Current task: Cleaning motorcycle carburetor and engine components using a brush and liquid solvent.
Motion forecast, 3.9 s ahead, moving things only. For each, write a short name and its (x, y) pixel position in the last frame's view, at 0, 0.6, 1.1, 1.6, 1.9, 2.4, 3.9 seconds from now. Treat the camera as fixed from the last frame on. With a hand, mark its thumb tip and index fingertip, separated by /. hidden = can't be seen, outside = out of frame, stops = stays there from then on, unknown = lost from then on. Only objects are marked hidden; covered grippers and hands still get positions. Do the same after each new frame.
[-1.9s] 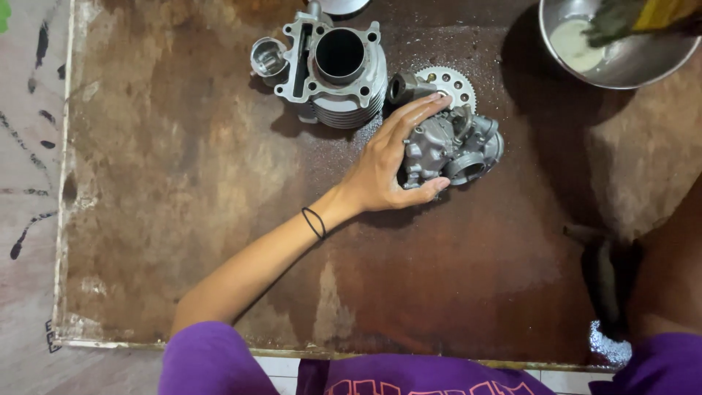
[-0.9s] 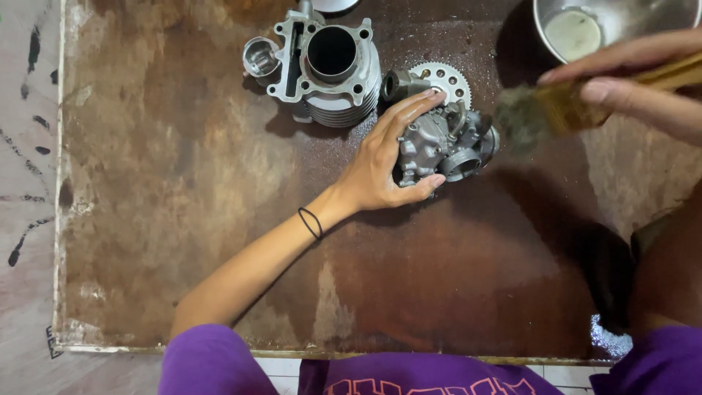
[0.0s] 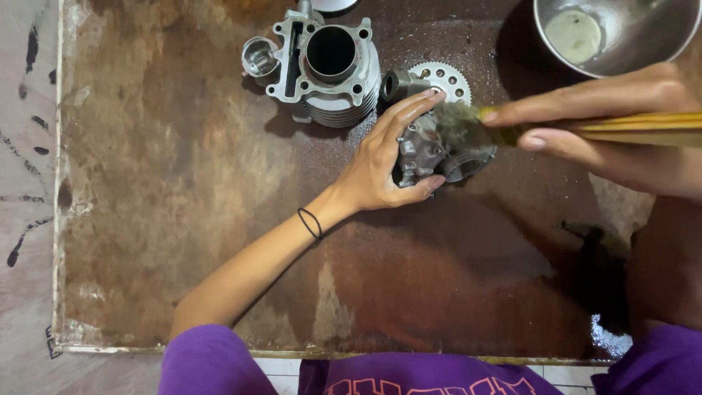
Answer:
wooden paintbrush with red tip: (587, 128) (576, 137) (580, 116) (603, 112) (602, 121) (608, 124) (599, 112)
grey metal carburetor: (444, 144) (445, 143) (446, 143) (445, 142) (445, 141) (444, 142) (440, 162)
left hand: (440, 182)/(430, 100) (441, 183)/(431, 100) (440, 181)/(430, 97) (440, 181)/(433, 99) (441, 180)/(434, 97) (441, 180)/(434, 97) (443, 205)/(432, 143)
right hand: (521, 136)/(499, 115) (507, 147)/(484, 120) (511, 105)/(497, 78) (540, 110)/(517, 95) (545, 110)/(521, 99) (540, 134)/(522, 126) (526, 137)/(519, 128)

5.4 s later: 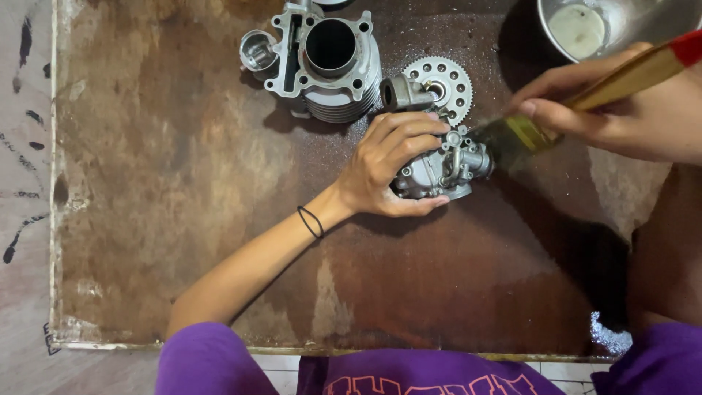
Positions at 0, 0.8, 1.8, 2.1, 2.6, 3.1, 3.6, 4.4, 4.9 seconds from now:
wooden paintbrush with red tip: (592, 97) (593, 126) (584, 113) (587, 107) (577, 120) (595, 110) (585, 122) (596, 124) (571, 136)
right hand: (532, 124)/(524, 111) (533, 160)/(529, 150) (523, 147)/(521, 136) (520, 136)/(523, 122) (513, 149)/(529, 135) (524, 135)/(519, 124) (518, 129)/(517, 117) (517, 145)/(508, 122) (503, 146)/(496, 126)

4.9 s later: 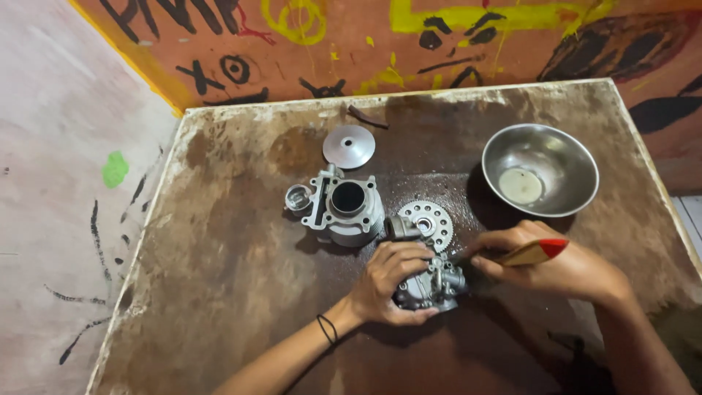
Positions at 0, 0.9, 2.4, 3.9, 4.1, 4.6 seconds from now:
wooden paintbrush with red tip: (516, 258) (514, 272) (516, 241) (509, 250) (504, 283) (500, 279)
grey metal carburetor: (428, 280) (431, 283) (432, 291) (422, 294) stops
left hand: (433, 310)/(424, 265) (449, 220)/(420, 218) (436, 219)/(418, 230) stops
right hand: (469, 265)/(464, 250) (474, 278)/(467, 259) (470, 260)/(455, 247) (460, 279)/(440, 263) (454, 289)/(437, 274) (458, 278)/(437, 259)

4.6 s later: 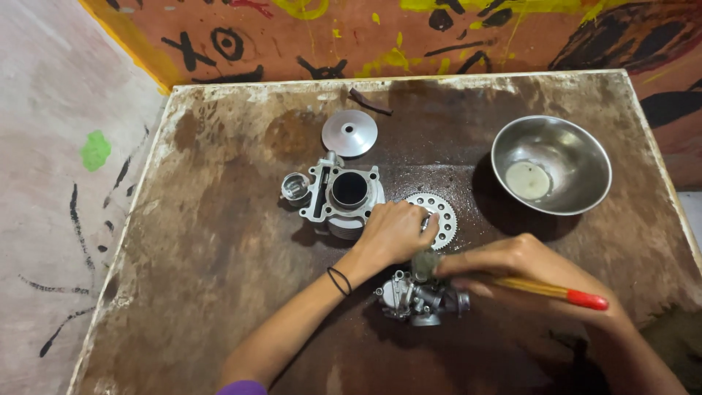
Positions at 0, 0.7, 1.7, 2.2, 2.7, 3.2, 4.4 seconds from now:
wooden paintbrush with red tip: (511, 283) (502, 257) (506, 248) (504, 269) (506, 252) (516, 260) (514, 273)

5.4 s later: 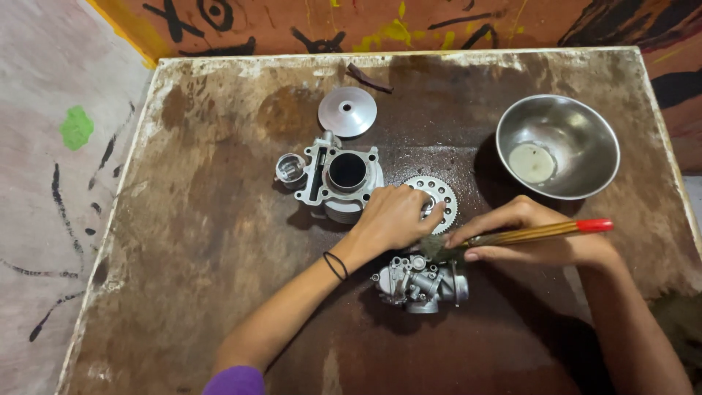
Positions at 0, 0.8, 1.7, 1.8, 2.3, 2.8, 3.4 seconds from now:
wooden paintbrush with red tip: (516, 236) (509, 230) (521, 244) (514, 234) (520, 253) (516, 243) (522, 252)

